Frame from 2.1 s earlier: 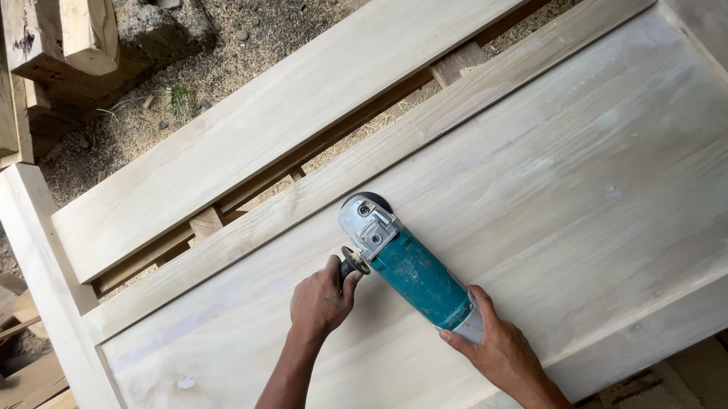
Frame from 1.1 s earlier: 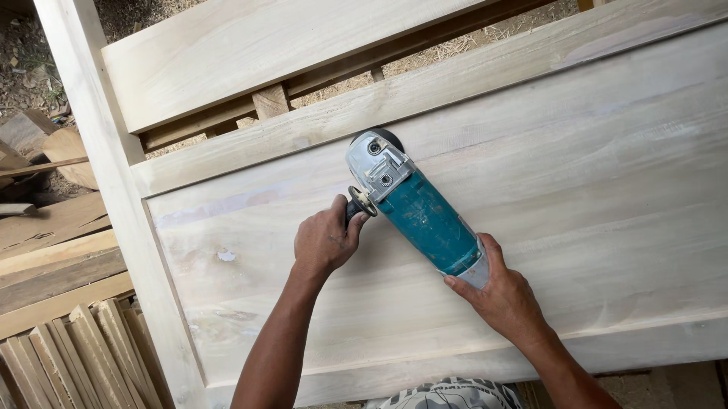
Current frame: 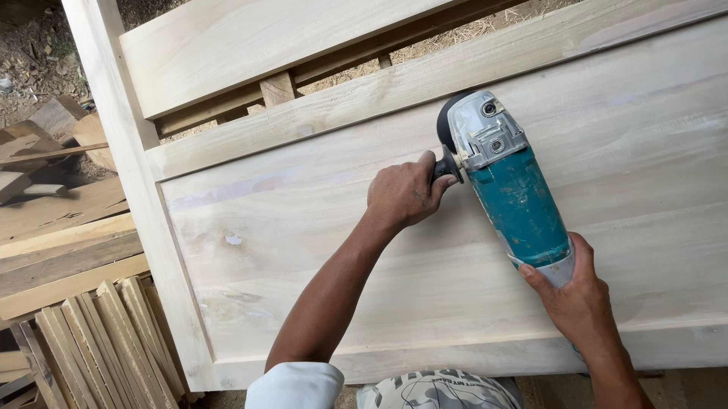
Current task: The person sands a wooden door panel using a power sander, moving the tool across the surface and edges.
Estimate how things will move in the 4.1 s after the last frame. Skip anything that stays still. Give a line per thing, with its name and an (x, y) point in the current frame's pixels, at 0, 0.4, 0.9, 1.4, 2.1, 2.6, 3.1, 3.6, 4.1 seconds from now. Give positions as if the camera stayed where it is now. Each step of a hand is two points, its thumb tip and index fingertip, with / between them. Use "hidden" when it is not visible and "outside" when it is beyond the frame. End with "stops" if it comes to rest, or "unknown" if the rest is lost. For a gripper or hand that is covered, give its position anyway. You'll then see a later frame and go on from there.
teal and silver power sander: (511, 191) (465, 206) (470, 196) (468, 198) (472, 200) (381, 211) (427, 206) (564, 183) (435, 195)
left hand: (456, 178)/(428, 183) (411, 206)/(390, 205) (419, 192)/(397, 191) (415, 198)/(395, 200) (418, 198)/(394, 205) (333, 219)/(316, 221) (375, 213)/(360, 218) (504, 171)/(471, 173) (380, 192)/(359, 196)
right hand: (524, 269)/(569, 236) (489, 283)/(532, 238) (498, 279)/(541, 229) (501, 279)/(540, 223) (498, 278)/(542, 232) (420, 281)/(450, 226) (468, 275)/(500, 219) (580, 266)/(630, 231) (458, 267)/(495, 228)

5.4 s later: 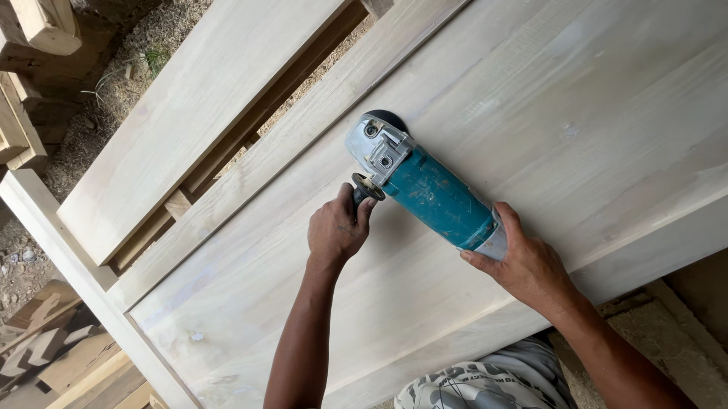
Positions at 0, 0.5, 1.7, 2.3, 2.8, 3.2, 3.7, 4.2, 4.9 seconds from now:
teal and silver power sander: (425, 189) (518, 133) (415, 204) (537, 111) (578, 98) (569, 104) (578, 85) (615, 67) (647, 65)
left hand: (376, 198)/(353, 207) (457, 133)/(429, 145) (358, 220)/(345, 219) (460, 125)/(450, 119) (501, 110)/(493, 103) (496, 120)/(488, 111) (500, 106)/(489, 100) (531, 81)/(524, 73) (556, 73)/(548, 64)
right hand: (467, 259)/(498, 204) (548, 204)/(586, 160) (456, 273)/(485, 221) (581, 184)/(616, 137) (625, 171)/(656, 132) (626, 173)/(648, 124) (636, 153)/(658, 99) (668, 140)/(693, 94) (687, 150)/(721, 104)

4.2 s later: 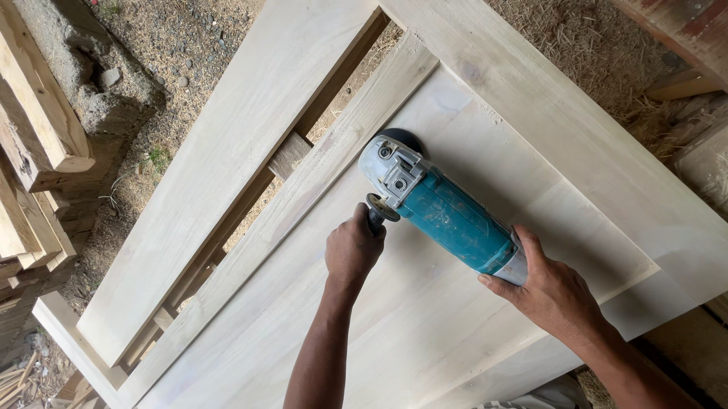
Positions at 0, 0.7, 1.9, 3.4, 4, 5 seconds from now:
teal and silver power sander: (439, 210) (460, 211) (469, 253) (462, 285) (484, 249) (437, 276)
left hand: (376, 225)/(367, 220) (390, 221)/(380, 215) (399, 250)/(391, 243) (396, 280)/(386, 278) (414, 247)/(406, 239) (373, 281)/(360, 279)
right hand: (483, 280)/(518, 225) (499, 289)/(540, 236) (497, 335)/(538, 284) (492, 356)/(529, 308) (510, 328)/(553, 285) (471, 348)/(504, 297)

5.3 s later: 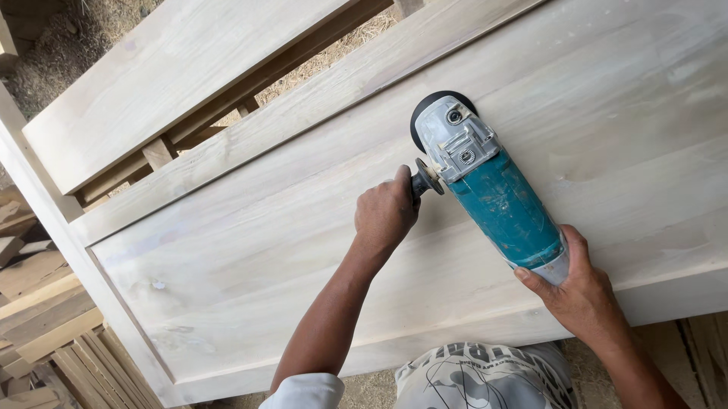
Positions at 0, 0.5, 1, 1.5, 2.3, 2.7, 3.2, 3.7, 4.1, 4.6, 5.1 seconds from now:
teal and silver power sander: (493, 193) (363, 230) (449, 229) (626, 256) (396, 290) (356, 173) (410, 107) (481, 66) (563, 30) (609, 19) (586, 43)
left hand: (415, 193)/(404, 188) (308, 239)/(298, 234) (385, 230)/(374, 225) (546, 225)/(536, 218) (343, 295)/(335, 285) (296, 183)/(288, 172) (342, 119)/(337, 108) (403, 73)/(401, 58) (472, 26)/(470, 12) (507, 14)/outside (485, 47)/(485, 31)
right hand: (520, 270)/(560, 227) (389, 299)/(422, 253) (475, 308)/(517, 266) (619, 339)/(667, 314) (423, 359)/(460, 311) (396, 260)/(430, 198) (448, 196)/(489, 131) (514, 170)/(570, 104) (588, 142)/(658, 76) (623, 137)/(696, 74) (613, 155)/(671, 94)

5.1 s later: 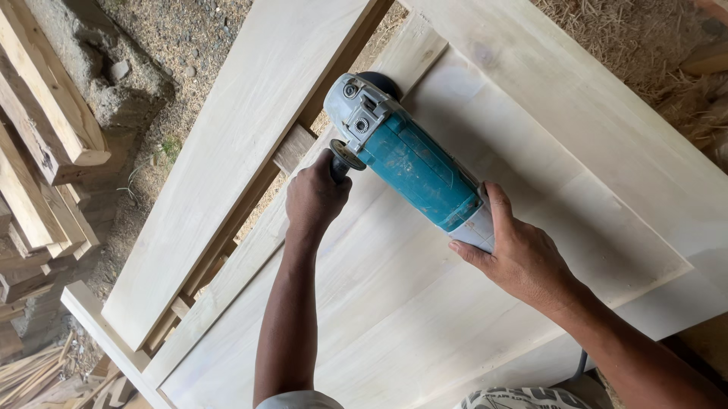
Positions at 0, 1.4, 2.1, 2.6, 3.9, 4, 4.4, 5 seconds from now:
teal and silver power sander: (408, 159) (286, 283) (321, 252) (321, 232) (258, 274) (264, 269) (240, 280) (188, 343)
left hand: (343, 178)/(337, 167) (254, 304)/(245, 289) (277, 273)/(269, 254) (273, 241)/(266, 239) (224, 281)/(219, 279) (227, 275)/(223, 274) (209, 287)/(205, 286) (174, 358)/(167, 349)
right hand: (457, 247)/(489, 179) (328, 349)/(341, 283) (367, 320)/(384, 256) (359, 309)/(379, 251) (294, 341)/(312, 290) (301, 334)/(319, 284) (274, 346)/(293, 296) (213, 401)/(224, 352)

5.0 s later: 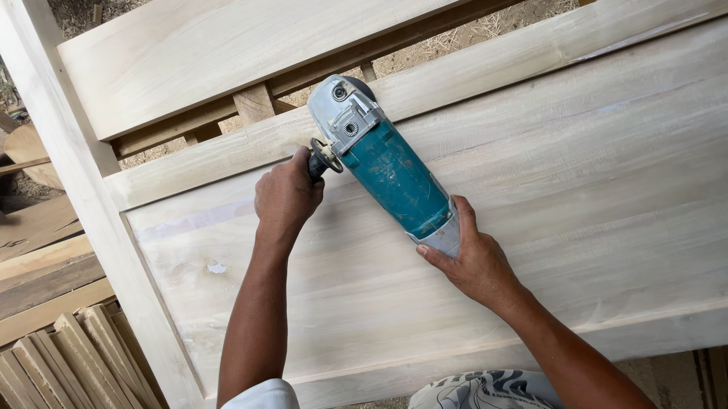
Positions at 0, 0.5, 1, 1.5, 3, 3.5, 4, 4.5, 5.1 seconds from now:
teal and silver power sander: (384, 166) (470, 148) (519, 128) (321, 179) (485, 138) (333, 166) (361, 180) (386, 176) (259, 206)
left hand: (317, 180)/(313, 163) (387, 153)/(382, 143) (423, 113)/(423, 110) (257, 189)/(252, 180) (403, 108)/(403, 106) (267, 172)/(261, 162) (298, 192)/(290, 179) (310, 173)/(308, 168) (203, 221)/(201, 211)
right hand: (424, 249)/(458, 195) (500, 235)/(539, 184) (531, 219)/(571, 175) (350, 259)/(382, 210) (480, 232)/(530, 199) (357, 247)/(393, 199) (392, 259)/(428, 207) (407, 258)/(444, 213) (289, 284)/(319, 230)

